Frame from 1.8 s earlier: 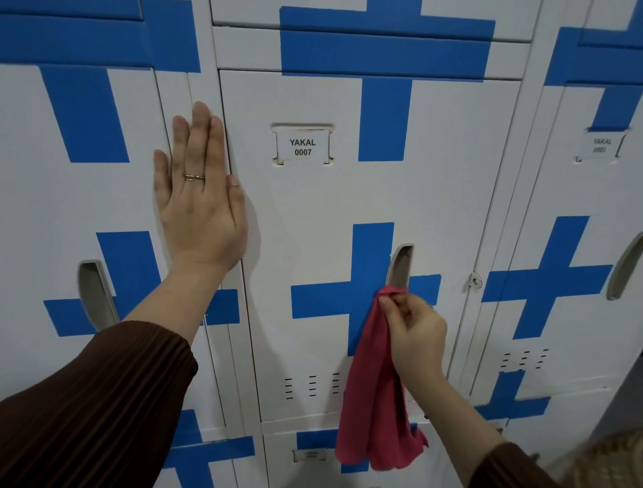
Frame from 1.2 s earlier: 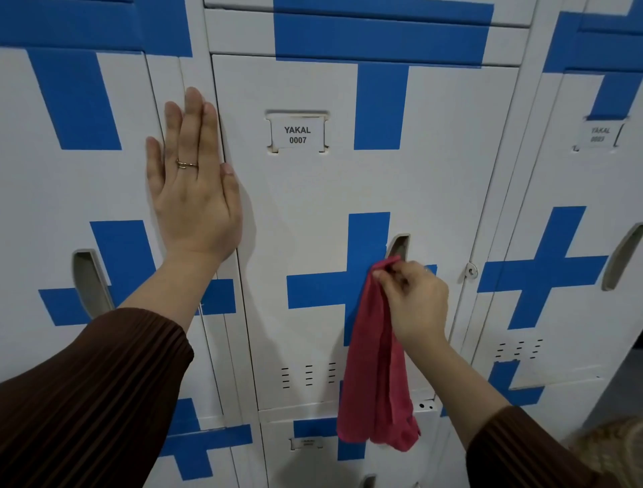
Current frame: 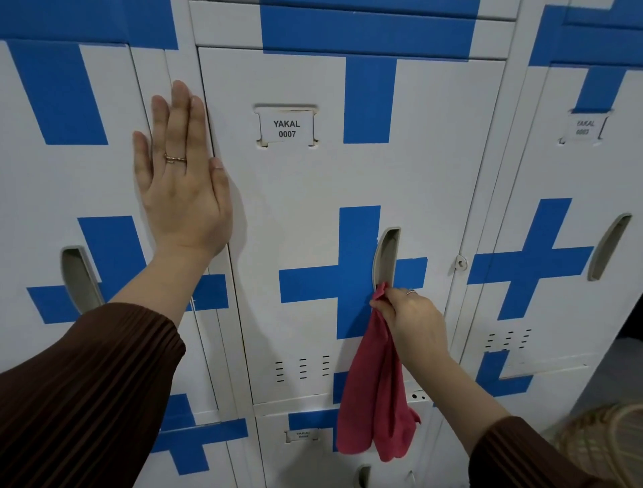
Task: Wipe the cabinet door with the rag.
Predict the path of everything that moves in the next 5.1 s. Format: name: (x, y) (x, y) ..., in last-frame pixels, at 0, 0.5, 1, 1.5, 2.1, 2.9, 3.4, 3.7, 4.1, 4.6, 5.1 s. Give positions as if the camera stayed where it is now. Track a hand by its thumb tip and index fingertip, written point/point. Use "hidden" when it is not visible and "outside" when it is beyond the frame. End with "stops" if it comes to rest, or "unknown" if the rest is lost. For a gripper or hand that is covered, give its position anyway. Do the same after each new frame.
pink-red rag: (375, 387) (374, 390) (375, 389) (377, 349) (374, 385) (378, 385) (382, 355) (376, 370) (380, 379) (380, 380) (384, 375)
right hand: (373, 291)/(379, 293) (373, 306)/(381, 305) (377, 290)/(383, 291) (387, 243)/(380, 254) (373, 303)/(376, 283) (373, 299)/(384, 304) (380, 252)/(386, 258) (383, 300)/(388, 295) (384, 297)/(385, 295) (384, 297)/(383, 289) (396, 302)/(409, 308)

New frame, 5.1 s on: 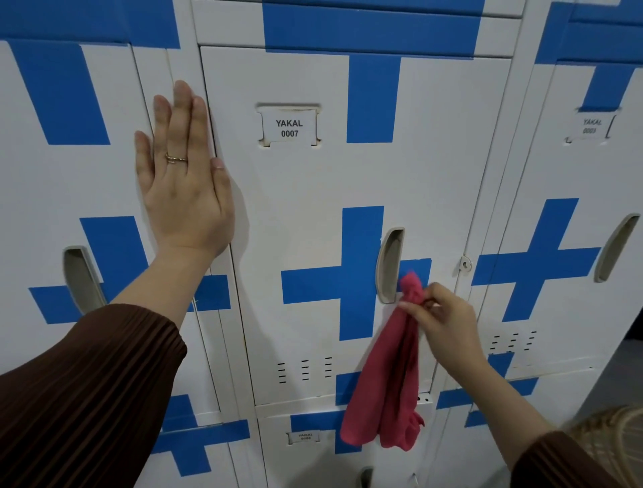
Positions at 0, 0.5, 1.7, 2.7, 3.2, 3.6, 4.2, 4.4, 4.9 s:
pink-red rag: (387, 377) (383, 385) (384, 387) (379, 362) (387, 388) stops
right hand: (399, 303)/(413, 309) (379, 296)/(385, 295) (390, 330)/(393, 299) (372, 274)/(387, 280) (378, 299)/(387, 302) (391, 299)/(390, 298) (385, 295)/(380, 283) (377, 296)/(381, 290) (377, 291)/(383, 296)

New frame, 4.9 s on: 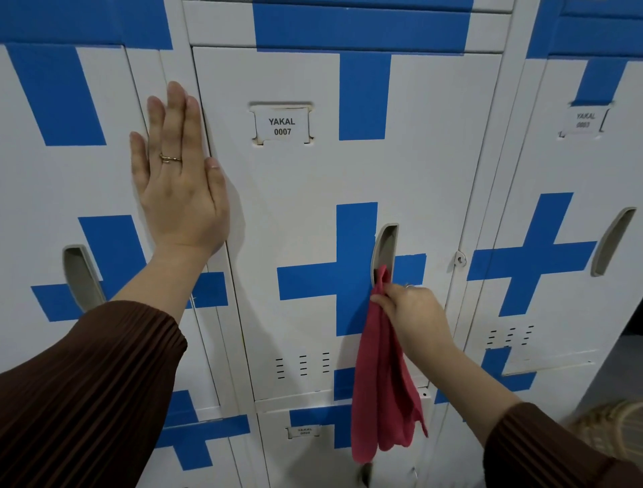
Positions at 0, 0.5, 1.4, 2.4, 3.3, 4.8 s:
pink-red rag: (383, 380) (386, 376) (383, 369) (395, 334) (449, 311) (437, 293)
left hand: (200, 153)/(178, 92) (202, 151)/(178, 91) (206, 170)/(182, 120) (387, 277)/(393, 264) (387, 268)/(394, 268) (403, 232)/(393, 222)
right hand: (373, 287)/(379, 292) (386, 294)/(398, 308) (381, 333)/(387, 309) (392, 263)/(374, 262) (486, 214)/(472, 218) (438, 224)/(470, 194)

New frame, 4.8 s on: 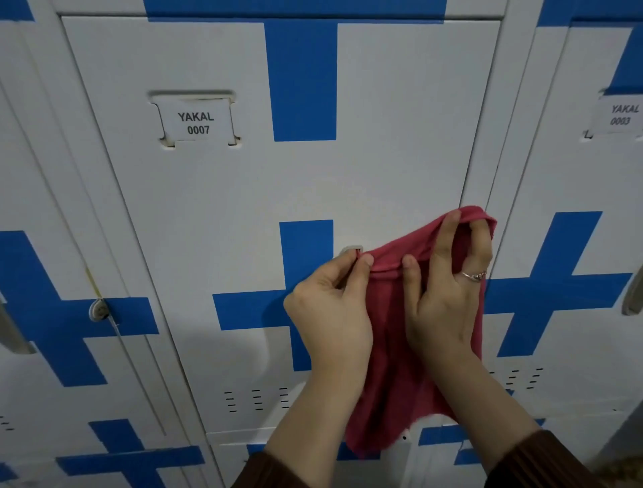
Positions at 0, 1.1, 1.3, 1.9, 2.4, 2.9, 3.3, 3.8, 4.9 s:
left hand: (370, 256)/(358, 243) (368, 283)/(358, 272) (365, 254)/(356, 244) (366, 273)/(357, 264) (365, 272)/(356, 265) (363, 255)/(354, 248) (365, 267)/(356, 260) (364, 257)/(355, 248) (366, 277)/(358, 269)
right hand: (415, 248)/(458, 211) (398, 260)/(432, 214) (403, 257)/(437, 211) (401, 256)/(435, 209) (400, 257)/(435, 209) (401, 256)/(435, 210) (399, 262)/(431, 215) (403, 261)/(434, 213) (386, 268)/(434, 222)

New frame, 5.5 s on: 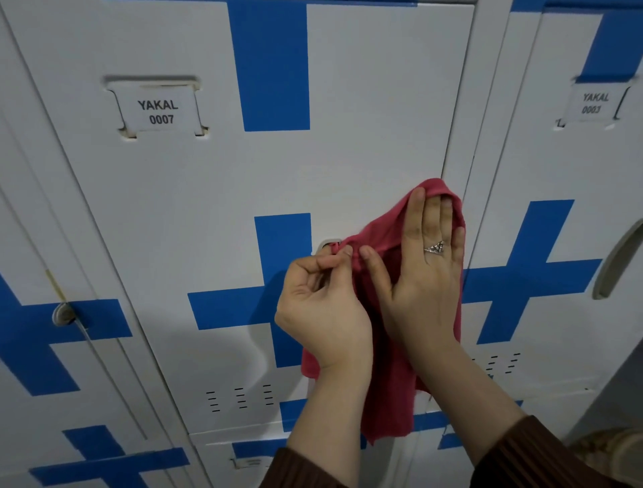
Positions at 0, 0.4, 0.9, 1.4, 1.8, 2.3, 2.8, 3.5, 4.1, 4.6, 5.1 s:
pink-red rag: (392, 312) (391, 317) (394, 329) (388, 346) (389, 348) (387, 349) stops
left hand: (345, 252)/(344, 262) (341, 256)/(337, 264) (345, 268)/(334, 261) (345, 287)/(329, 310) (343, 288)/(331, 310) (345, 297)/(341, 300) (337, 325)/(331, 326) (335, 322)/(328, 327) (336, 329)/(328, 329) (341, 332)/(337, 334) (340, 324)/(338, 329)
right hand: (370, 238)/(427, 188) (369, 243)/(424, 194) (364, 259)/(416, 208) (356, 276)/(400, 228) stops

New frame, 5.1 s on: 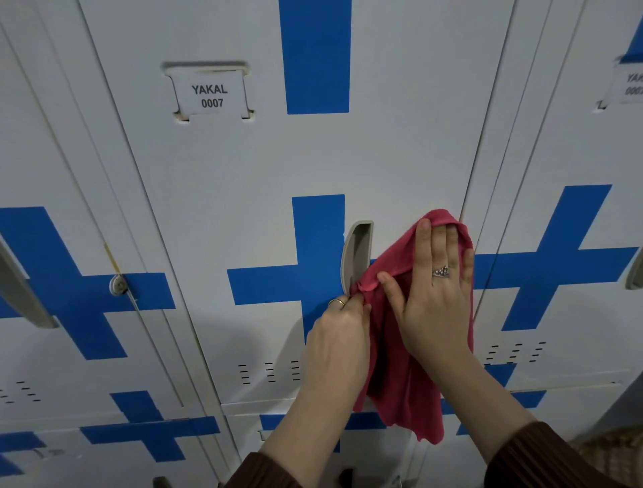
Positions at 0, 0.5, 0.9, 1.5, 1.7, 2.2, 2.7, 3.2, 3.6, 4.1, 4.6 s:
pink-red rag: (411, 330) (410, 330) (410, 329) (409, 330) (409, 330) (405, 329) (380, 311) (355, 328) (348, 322) (349, 328) (344, 334)
left hand: (366, 305)/(364, 310) (367, 292)/(365, 296) (367, 291)/(364, 296) (366, 285)/(363, 286) (366, 285)/(361, 284) (372, 296)/(361, 274) (142, 123)/(68, 56) (142, 123)/(69, 48) (139, 124)/(69, 46) stops
right hand: (384, 261)/(429, 215) (384, 262)/(429, 215) (385, 262)/(429, 217) (384, 260)/(429, 217) (385, 261)/(430, 216) (385, 256)/(432, 205) (352, 240)/(376, 187) (329, 266)/(353, 220) (355, 231)/(370, 198) (356, 227)/(363, 207) (352, 240)/(362, 214)

